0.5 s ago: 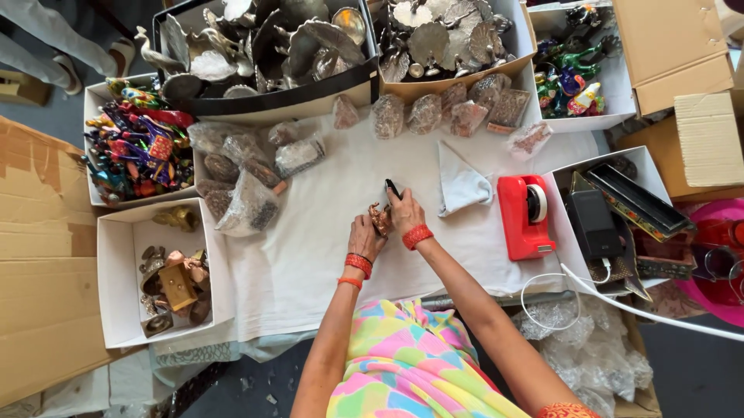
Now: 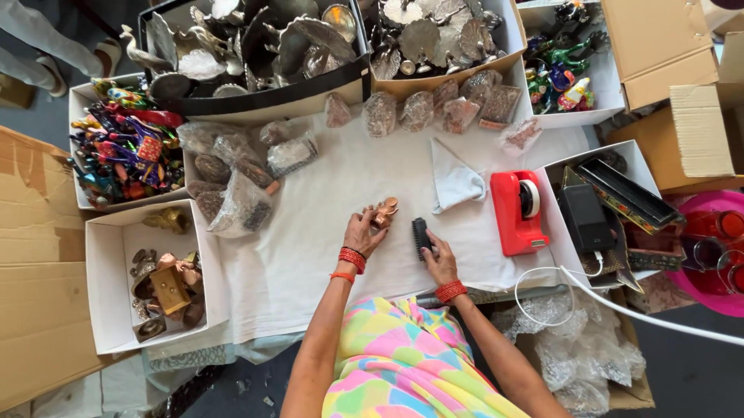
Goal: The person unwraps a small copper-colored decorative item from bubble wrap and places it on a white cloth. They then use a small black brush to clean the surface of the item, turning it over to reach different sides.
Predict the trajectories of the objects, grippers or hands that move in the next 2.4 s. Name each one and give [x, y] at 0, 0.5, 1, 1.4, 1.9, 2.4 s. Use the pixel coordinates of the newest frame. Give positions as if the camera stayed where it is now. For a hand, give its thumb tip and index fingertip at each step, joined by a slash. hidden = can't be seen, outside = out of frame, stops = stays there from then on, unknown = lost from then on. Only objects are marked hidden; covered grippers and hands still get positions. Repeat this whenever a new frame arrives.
small black brush: [421, 237] [413, 223] [395, 220] [386, 198] [388, 204] [392, 213]
left hand: [383, 229]/[376, 210] [375, 214]/[379, 223] [382, 233]/[364, 203] [376, 233]/[371, 204] stops
right hand: [423, 249]/[427, 228] [415, 236]/[420, 214] [403, 235]/[401, 213] [396, 212]/[388, 194] [398, 219]/[389, 199] [401, 231]/[394, 210]

